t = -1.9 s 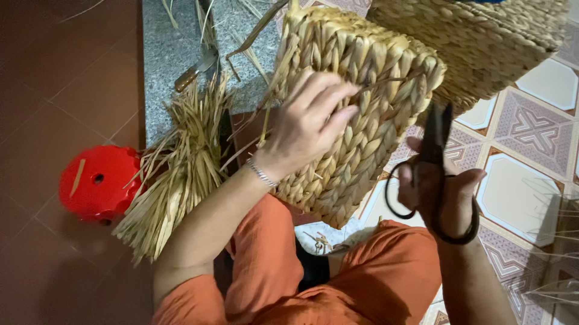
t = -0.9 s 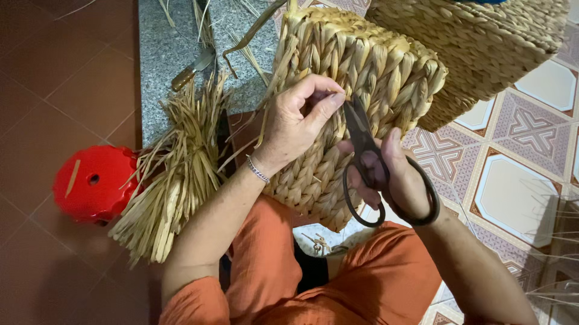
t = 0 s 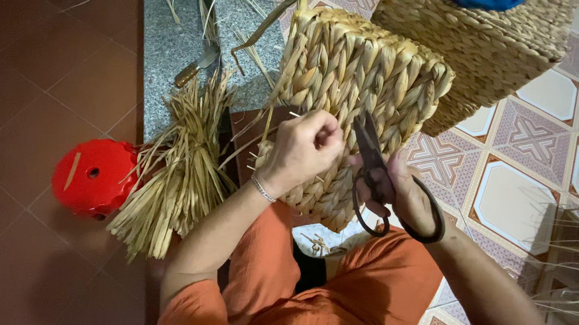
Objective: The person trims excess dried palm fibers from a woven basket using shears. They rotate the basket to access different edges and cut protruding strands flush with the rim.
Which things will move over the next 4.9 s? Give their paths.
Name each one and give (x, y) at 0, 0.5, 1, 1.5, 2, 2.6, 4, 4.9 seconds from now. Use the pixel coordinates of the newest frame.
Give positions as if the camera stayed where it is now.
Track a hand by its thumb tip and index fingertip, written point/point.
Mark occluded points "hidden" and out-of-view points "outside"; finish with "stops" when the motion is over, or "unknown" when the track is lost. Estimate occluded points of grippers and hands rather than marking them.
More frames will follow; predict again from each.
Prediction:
large black shears: (378, 172) (363, 156) (384, 207) (351, 231) (345, 232) (341, 233) (370, 228) (367, 229)
left hand: (338, 129)/(333, 132) (334, 127)/(334, 130) (259, 138)/(260, 137) (310, 177)/(312, 168) (313, 179)/(314, 172) (311, 176)/(307, 176) (262, 145)/(264, 140) (271, 150)/(266, 137)
right hand: (405, 148)/(348, 160) (379, 128)/(335, 149) (411, 201)/(358, 191) (365, 214)/(330, 225) (355, 217)/(322, 220) (350, 216)/(318, 220) (348, 219)/(364, 219) (345, 226)/(354, 212)

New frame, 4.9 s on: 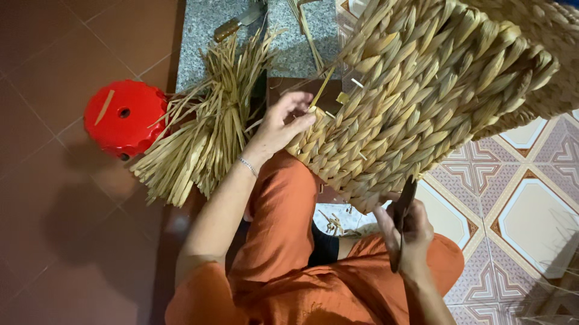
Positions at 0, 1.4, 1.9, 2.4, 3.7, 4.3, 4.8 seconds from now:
woven basket with unfinished rim: (416, 95) (460, 114) (459, 116) (457, 121) (442, 129) (440, 133) (437, 131)
large black shears: (402, 215) (453, 236) (450, 238) (453, 239) (448, 244) (442, 245) (441, 243)
left hand: (313, 117)/(309, 101) (380, 168)/(385, 154) (378, 172)/(384, 158) (377, 177)/(381, 162) (368, 175)/(374, 169) (366, 179)/(372, 172) (364, 179)/(371, 173)
right hand: (378, 208)/(390, 196) (455, 238)/(437, 217) (447, 231)/(447, 217) (451, 240)/(450, 219) (446, 245)/(439, 231) (437, 238)/(433, 229) (438, 240)/(435, 226)

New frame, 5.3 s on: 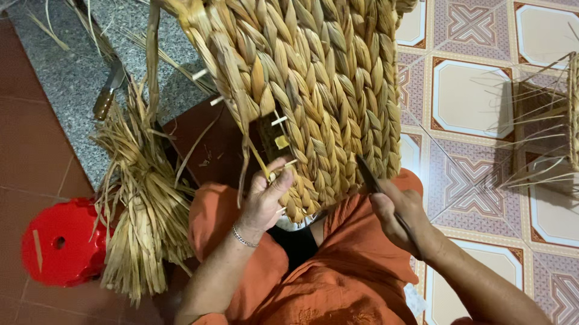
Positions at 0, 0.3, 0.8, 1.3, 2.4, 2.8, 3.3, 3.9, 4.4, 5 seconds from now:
woven basket with unfinished rim: (309, 95) (300, 90) (319, 97) (323, 76) (323, 76) (320, 73) (322, 71) (314, 74) (313, 71) (314, 69)
large black shears: (380, 195) (432, 178) (412, 153) (421, 145) (418, 146) (414, 143) stops
left hand: (285, 173)/(294, 170) (272, 169)/(284, 148) (241, 160)/(266, 142) (259, 172)/(267, 160) (278, 182)/(272, 173) (273, 173)/(264, 172) (270, 182)/(268, 169) (269, 170)/(260, 171) (256, 169)/(259, 168) (256, 150)/(254, 146)
right hand: (377, 192)/(369, 197) (412, 182)/(414, 158) (395, 151)/(401, 141) (403, 144)/(411, 136) (401, 145)/(410, 144) (397, 142)/(408, 144) (396, 143)/(407, 146) (392, 141)/(404, 143) stops

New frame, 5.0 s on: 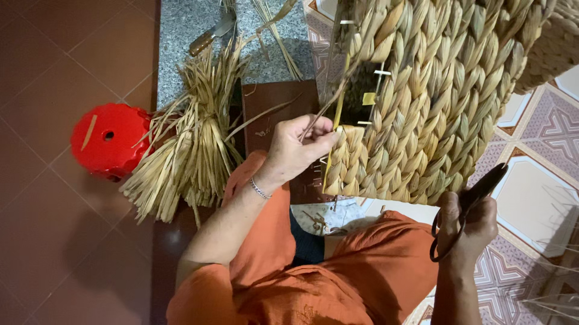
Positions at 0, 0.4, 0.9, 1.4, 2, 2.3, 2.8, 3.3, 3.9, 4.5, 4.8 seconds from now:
woven basket with unfinished rim: (428, 93) (425, 91) (397, 87) (409, 67) (408, 77) (404, 75) (407, 78) (423, 69) (421, 80) stops
large black shears: (466, 204) (452, 209) (407, 229) (496, 174) outside outside outside (518, 96) (492, 114) (494, 114) (491, 117)
left hand: (335, 135)/(333, 132) (331, 132)/(325, 132) (299, 129)/(296, 125) (308, 14)/outside outside outside outside (341, 94)/(343, 78) (351, 110)/(353, 88) (352, 124)/(360, 94) (335, 114)/(338, 95)
right hand: (450, 193)/(460, 198) (440, 197)/(453, 203) (388, 217)/(404, 209) (478, 184)/(492, 138) outside (429, 4)/outside (432, 11)/outside (500, 95)/(516, 79) (466, 112)/(495, 89) (469, 111)/(493, 90) (468, 111)/(489, 90)

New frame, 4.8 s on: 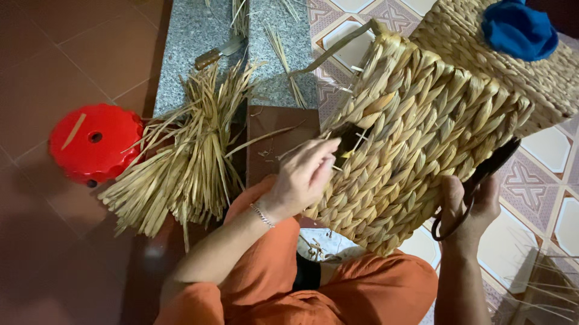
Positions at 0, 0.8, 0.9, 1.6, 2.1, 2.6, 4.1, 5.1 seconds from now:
woven basket with unfinished rim: (414, 140) (421, 132) (421, 132) (409, 133) (407, 131) (408, 130) (410, 132) (406, 137)
large black shears: (471, 185) (470, 180) (471, 181) (467, 176) (465, 177) (481, 194) (349, 199) (392, 212)
left hand: (335, 160)/(341, 144) (338, 159)/(339, 150) (337, 163)/(342, 153) (338, 159)/(336, 157) (339, 157)/(336, 154) (339, 151)/(336, 144) (336, 152)/(333, 149) (350, 147)/(341, 133)
right hand: (452, 176)/(472, 161) (452, 173)/(468, 165) (451, 171)/(468, 164) (446, 169)/(464, 163) (443, 168)/(463, 163) (473, 190)/(489, 170) (364, 182)/(336, 206) (426, 198)/(372, 181)

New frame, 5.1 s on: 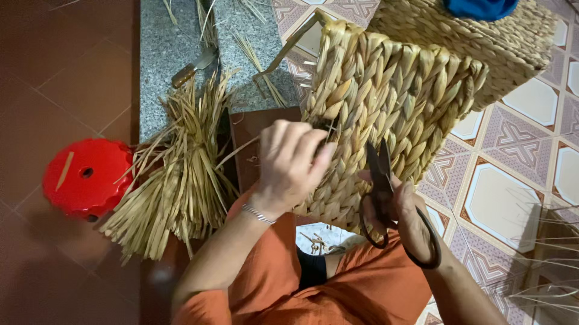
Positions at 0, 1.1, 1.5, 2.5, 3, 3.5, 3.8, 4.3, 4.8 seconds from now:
woven basket with unfinished rim: (385, 125) (377, 133) (377, 131) (367, 135) (368, 133) (365, 133) (362, 136) (366, 140) (352, 146)
large black shears: (385, 199) (368, 170) (366, 168) (362, 153) (354, 119) (353, 116) (351, 115) (442, 212) (388, 234)
left hand: (333, 143)/(321, 132) (341, 126)/(334, 130) (329, 131)/(328, 134) (326, 74)/(339, 56) (332, 60)/(330, 45) (329, 64)/(322, 57) (325, 68)/(319, 63) (233, 104)/(233, 100) (273, 162)/(284, 169)
right hand: (413, 180)/(361, 173) (387, 146)/(342, 154) (383, 150)/(343, 159) (383, 133)/(335, 138) (381, 87)/(324, 107) (368, 89)/(325, 108) (370, 82)/(322, 108) (455, 206)/(425, 182) (375, 229)/(386, 213)

